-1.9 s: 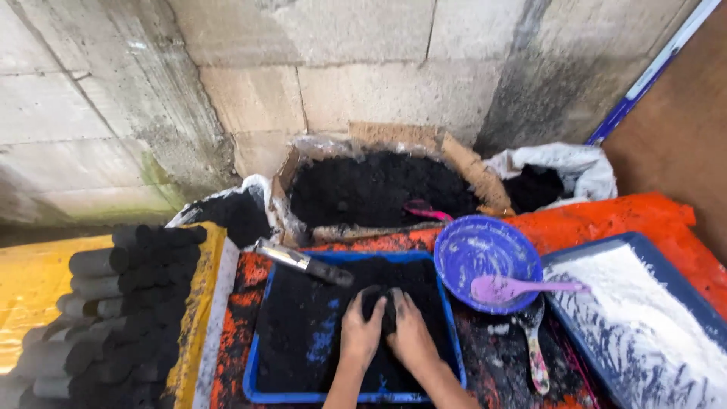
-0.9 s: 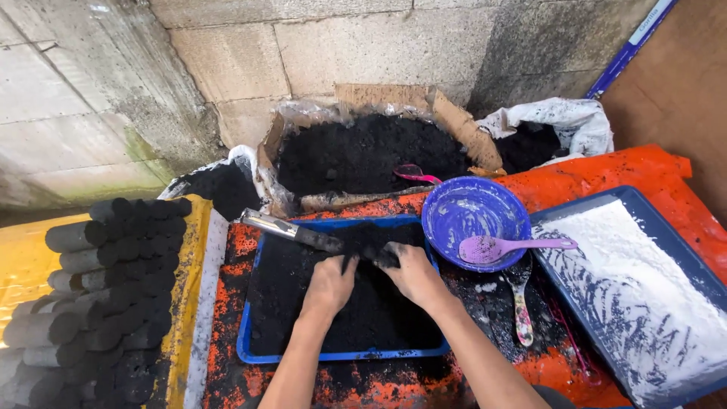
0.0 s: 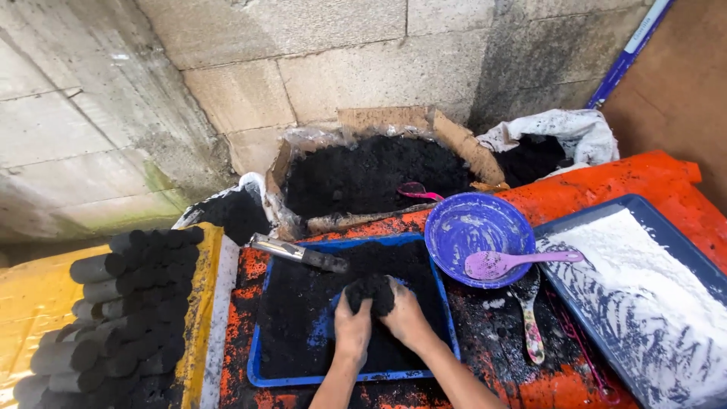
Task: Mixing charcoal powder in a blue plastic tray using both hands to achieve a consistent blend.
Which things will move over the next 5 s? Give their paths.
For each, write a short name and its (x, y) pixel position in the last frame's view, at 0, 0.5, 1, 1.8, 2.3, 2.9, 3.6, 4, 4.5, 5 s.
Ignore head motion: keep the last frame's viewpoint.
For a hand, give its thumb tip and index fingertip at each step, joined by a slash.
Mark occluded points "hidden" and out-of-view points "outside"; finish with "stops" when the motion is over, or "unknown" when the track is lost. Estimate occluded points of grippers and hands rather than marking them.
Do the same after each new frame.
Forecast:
black charcoal powder mixture: (368, 298) (369, 289) (371, 296) (371, 299) (364, 294) (369, 300) (363, 287) (373, 273) (368, 287) (369, 292)
left hand: (367, 296)/(364, 285) (366, 280)/(356, 274) (363, 293)/(361, 280) (377, 282)/(364, 282) (369, 267)/(347, 278) (368, 285)/(357, 294) (375, 274)/(351, 263) (369, 257)/(362, 263) (368, 279)/(364, 296) (365, 273)/(355, 272)
right hand: (375, 303)/(371, 290) (379, 302)/(378, 282) (402, 300)/(393, 271) (380, 312)/(379, 281) (375, 290)/(377, 266) (390, 299)/(392, 291) (375, 308)/(371, 261) (370, 271)/(371, 262) (384, 282)/(389, 277) (387, 296)/(386, 276)

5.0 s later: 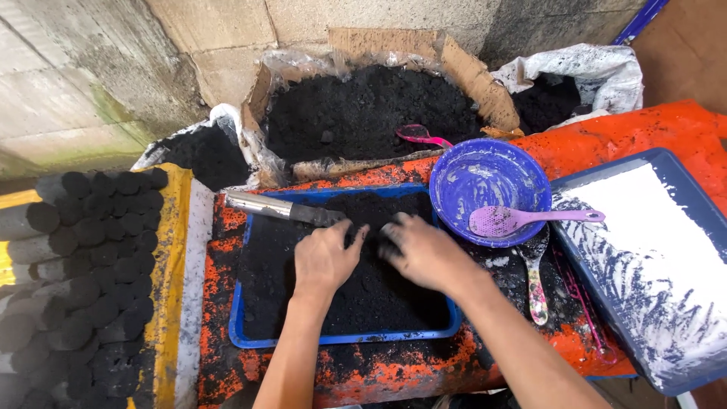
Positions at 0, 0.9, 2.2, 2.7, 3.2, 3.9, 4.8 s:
black charcoal powder mixture: (366, 252) (374, 267) (366, 242) (367, 246) (370, 259) (361, 244) (356, 257)
left hand: (362, 231)/(349, 228) (387, 258)/(368, 246) (351, 235)/(348, 223) (363, 246)/(372, 214) (403, 270)/(367, 240) (352, 223)/(363, 260) (378, 276)/(339, 247)
right hand: (386, 258)/(386, 234) (395, 328)/(391, 257) (384, 241)/(391, 230) (384, 249)/(390, 243) (390, 329)/(394, 241) (367, 250)/(363, 233) (365, 321)/(373, 232)

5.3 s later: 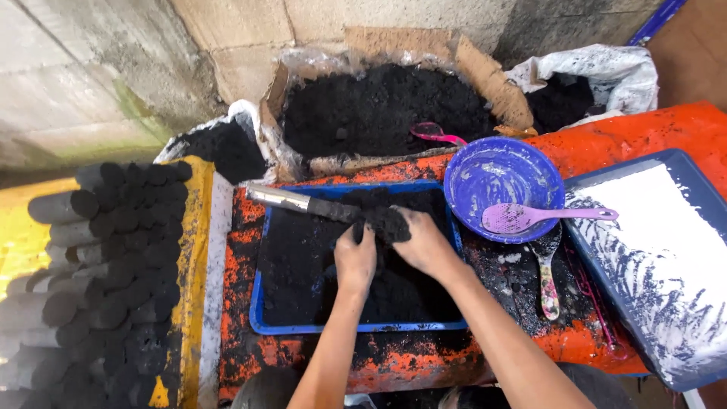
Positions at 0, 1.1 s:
right hand: (390, 239)/(381, 225) (398, 224)/(395, 212)

